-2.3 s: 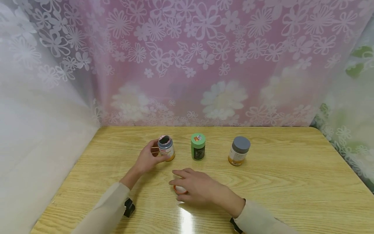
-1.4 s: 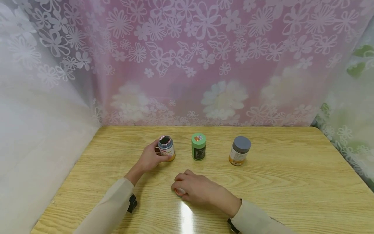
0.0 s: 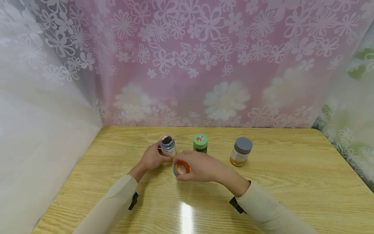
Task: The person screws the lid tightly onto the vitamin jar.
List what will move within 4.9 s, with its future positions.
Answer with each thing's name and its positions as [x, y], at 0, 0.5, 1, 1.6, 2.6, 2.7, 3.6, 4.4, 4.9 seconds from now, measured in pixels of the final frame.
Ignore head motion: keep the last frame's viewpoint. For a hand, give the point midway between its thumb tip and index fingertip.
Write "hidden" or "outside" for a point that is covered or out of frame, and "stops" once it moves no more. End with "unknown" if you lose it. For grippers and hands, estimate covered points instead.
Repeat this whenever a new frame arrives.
gray jar lid with orange inside: [181, 169] [177, 151] [173, 137] [170, 134] [165, 137] stops
right hand: [179, 172] [174, 152] [171, 138] [170, 132] [170, 142] [171, 143] [168, 138] [165, 144] [164, 143]

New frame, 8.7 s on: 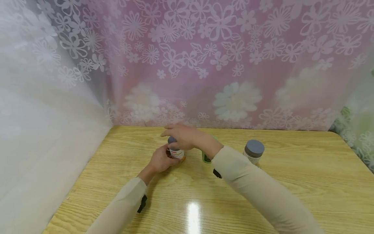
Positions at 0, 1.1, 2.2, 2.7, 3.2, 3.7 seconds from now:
right hand: [169, 141] [174, 147] [172, 146] [172, 143] [175, 146] [174, 146]

